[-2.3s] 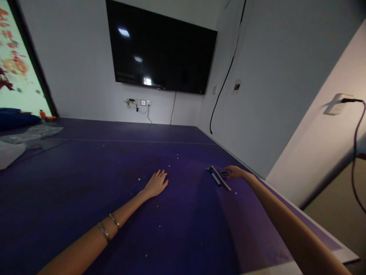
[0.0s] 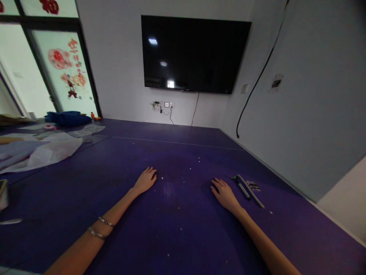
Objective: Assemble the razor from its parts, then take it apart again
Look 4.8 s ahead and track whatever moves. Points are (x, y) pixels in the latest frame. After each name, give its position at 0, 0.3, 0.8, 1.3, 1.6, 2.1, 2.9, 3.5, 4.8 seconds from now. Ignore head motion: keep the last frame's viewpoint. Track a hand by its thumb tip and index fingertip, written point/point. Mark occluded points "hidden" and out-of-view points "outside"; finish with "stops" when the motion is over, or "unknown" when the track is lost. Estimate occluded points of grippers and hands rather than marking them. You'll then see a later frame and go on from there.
grey and black razor handle: (243, 189) (243, 189) (243, 189) (243, 189) (242, 186) (242, 186) (222, 176) (200, 175) (177, 176)
small dark razor head: (235, 178) (235, 178) (235, 178) (235, 178) (234, 177) (235, 177) (215, 166) (196, 168) (177, 168)
left hand: (156, 175)/(157, 171) (156, 176)/(156, 171) (156, 175)/(156, 171) (156, 175)/(156, 170) (156, 175)/(156, 170) (156, 175)/(156, 170) (191, 175)/(192, 177) (204, 173)/(201, 182) (180, 175)/(174, 179)
right hand: (212, 188)/(211, 181) (212, 188)/(211, 181) (212, 187)/(211, 181) (247, 185)/(241, 181) (247, 191)/(243, 191) (248, 194)/(243, 193) (226, 181)/(223, 184) (206, 186)/(201, 182) (255, 194)/(254, 191)

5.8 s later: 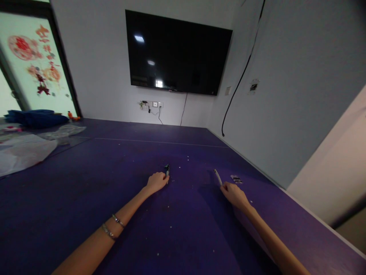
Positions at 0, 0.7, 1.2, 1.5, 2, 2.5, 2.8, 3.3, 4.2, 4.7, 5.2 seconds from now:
long white cleaning brush: (220, 182) (179, 175) stops
pack of spare blade cartridges: (236, 180) (236, 180) (236, 180) (236, 180) (237, 178) (238, 178) (235, 177) (194, 172) (186, 173) stops
left hand: (169, 176)/(165, 182) (166, 176)/(164, 181) (166, 177)/(165, 182) (166, 176)/(164, 182) (167, 177)/(164, 182) (166, 177)/(164, 183) (166, 177)/(164, 183) (167, 177)/(165, 183) (166, 178)/(165, 183) (155, 170)/(153, 168) (152, 173)/(150, 168)
right hand: (222, 187)/(224, 192) (179, 181)/(181, 181) (180, 177)/(184, 181) (210, 174)/(211, 174) (236, 180)/(236, 175) (237, 181)/(235, 174) (233, 179)/(233, 171) (193, 175)/(194, 165) (184, 177)/(186, 166) (200, 178)/(201, 171) (203, 179)/(203, 173)

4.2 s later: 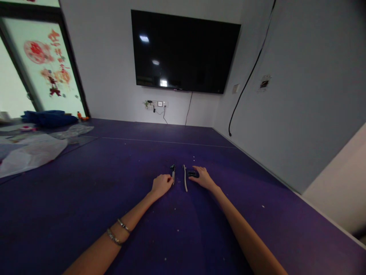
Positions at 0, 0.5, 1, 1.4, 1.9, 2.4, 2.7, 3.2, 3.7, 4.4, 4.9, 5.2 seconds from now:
grey and black razor handle: (173, 176) (173, 176) (173, 176) (173, 176) (173, 176) (174, 177) (173, 177) (169, 170) (161, 171) (162, 177) stops
left hand: (172, 178)/(170, 183) (161, 170)/(158, 168) (157, 172)/(155, 168) (157, 172)/(155, 168) (156, 169)/(156, 168) (178, 170)/(172, 171) (175, 172)/(172, 172) (172, 163)/(172, 168) (165, 165)/(167, 169) (167, 169)/(167, 172) (167, 169)/(166, 173) (167, 166)/(166, 172)
right hand: (190, 178)/(192, 167) (207, 179)/(208, 171) (209, 180)/(209, 174) stops

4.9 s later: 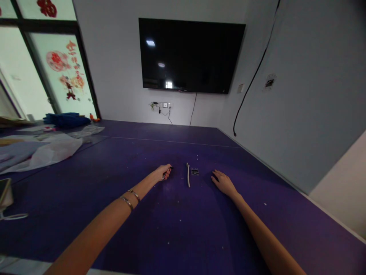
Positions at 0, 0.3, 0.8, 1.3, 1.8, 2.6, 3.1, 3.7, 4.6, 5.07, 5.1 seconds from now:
grey and black razor handle: (166, 173) (166, 172) (170, 177) (169, 178) (169, 178) (167, 177) (168, 177) (174, 173) (177, 165) stops
long white cleaning brush: (188, 175) (188, 175) (188, 175) (188, 175) (188, 175) (188, 175) (184, 178) (189, 166) (192, 150) stops
left hand: (171, 167)/(170, 170) (170, 163)/(170, 169) (175, 165)/(175, 173) (174, 166)/(174, 174) (174, 166)/(174, 175) (170, 165)/(171, 172) (171, 165)/(172, 173) (177, 166)/(178, 167) (187, 167)/(183, 167) stops
right hand: (212, 177)/(212, 173) (212, 171)/(210, 167) (178, 168)/(176, 165) (177, 167)/(176, 167) (176, 167)/(176, 168) (177, 171)/(174, 173) (185, 169)/(184, 169) (193, 170)/(191, 166) (204, 161)/(201, 161) stops

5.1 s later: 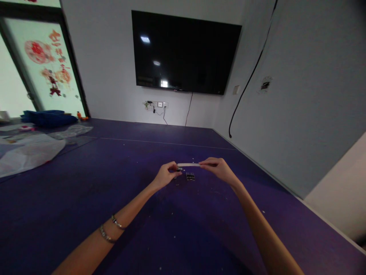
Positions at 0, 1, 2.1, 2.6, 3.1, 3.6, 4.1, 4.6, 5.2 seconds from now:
long white cleaning brush: (191, 164) (191, 164) (192, 167) (194, 165) (197, 168) (197, 168) (195, 168) stops

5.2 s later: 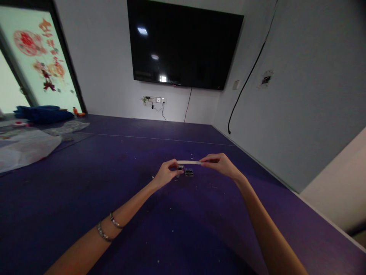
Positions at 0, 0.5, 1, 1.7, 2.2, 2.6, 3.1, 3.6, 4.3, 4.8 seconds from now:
grey and black razor handle: (175, 169) (175, 168) (173, 164) (171, 162) (173, 163) (175, 163) (176, 164) (178, 165) (178, 167) (175, 162)
long white cleaning brush: (192, 162) (194, 157) (196, 153) (186, 175) (188, 173) (187, 174) (187, 176) (189, 177) (186, 182) (189, 172)
left hand: (185, 172)/(179, 171) (183, 171)/(179, 170) (179, 164)/(177, 164) (175, 163)/(176, 163) (175, 163)/(177, 164) (176, 163)/(178, 165) (179, 165)/(179, 165) (182, 167)/(182, 166) (184, 170)/(181, 169) (177, 163)/(179, 162)
right hand: (202, 165)/(198, 163) (204, 161)/(201, 158) (200, 161)/(197, 157) (188, 185)/(186, 174) (187, 184)/(186, 172) (187, 185)/(186, 173) (186, 186)/(187, 173) (187, 188)/(188, 175) (184, 192)/(186, 179) (189, 186)/(187, 175)

